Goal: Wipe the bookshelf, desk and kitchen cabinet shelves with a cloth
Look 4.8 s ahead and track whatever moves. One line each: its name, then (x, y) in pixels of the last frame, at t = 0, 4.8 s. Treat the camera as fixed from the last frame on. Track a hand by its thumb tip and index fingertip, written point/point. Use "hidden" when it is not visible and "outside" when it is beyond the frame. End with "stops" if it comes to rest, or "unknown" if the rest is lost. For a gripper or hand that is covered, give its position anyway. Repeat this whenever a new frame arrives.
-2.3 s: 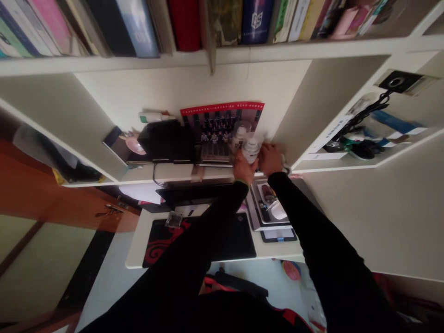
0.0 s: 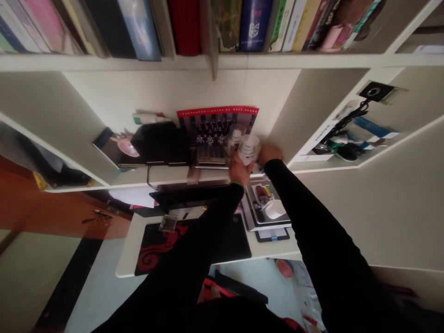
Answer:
right hand: (257, 151)/(257, 152) (258, 162)/(256, 156)

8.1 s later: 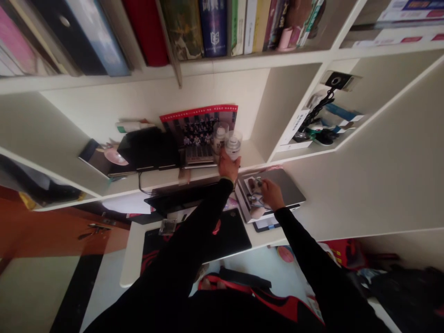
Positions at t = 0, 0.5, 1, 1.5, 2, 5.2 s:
white drink can: (233, 145) (233, 146) (233, 145) (243, 146) (252, 134) (256, 144)
beige patterned cloth: (255, 186) (248, 164) (277, 159) (271, 166) (270, 168) (270, 174)
grey desk calculator: (199, 155) (199, 155) (199, 155) (199, 155) (199, 155) (218, 160)
left hand: (239, 157)/(223, 148) (239, 155)/(223, 147) (239, 155)/(223, 147) (246, 157)/(236, 146) (252, 146)/(247, 138) (213, 168)/(215, 166)
right hand: (264, 181)/(258, 180) (250, 161)/(247, 157) (282, 162)/(277, 157) (270, 165)/(273, 157) stops

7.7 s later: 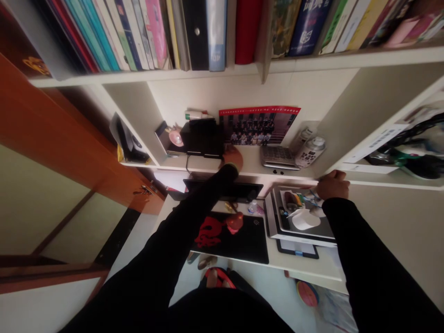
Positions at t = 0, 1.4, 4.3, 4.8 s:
small flat brown stick: hidden (247, 153) (287, 141) (285, 141)
left hand: (233, 154)/(231, 147) (240, 155)/(240, 156) (276, 140)/(278, 141) (275, 142)/(277, 141)

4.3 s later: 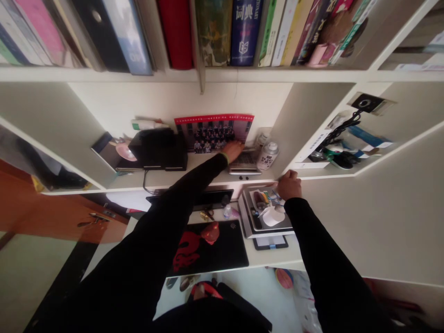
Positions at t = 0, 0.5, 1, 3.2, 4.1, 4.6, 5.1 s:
beige patterned cloth: (277, 189) (278, 188) (278, 189) hidden (200, 187) (210, 182) (204, 187)
left hand: (238, 148)/(240, 149) (238, 150)/(240, 149) (238, 151)/(241, 148) (196, 172)/(200, 165) (193, 171)/(198, 162) (193, 171)/(198, 163) (186, 186)/(192, 175)

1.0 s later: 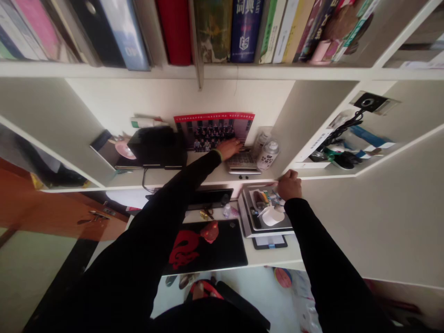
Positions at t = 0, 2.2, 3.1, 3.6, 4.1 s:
beige patterned cloth: (277, 189) hidden (200, 186) (210, 181) (203, 186)
left hand: (238, 151)/(241, 147) (196, 171)/(199, 164) (192, 170)/(197, 161) (192, 170)/(198, 162) (185, 185)/(191, 174)

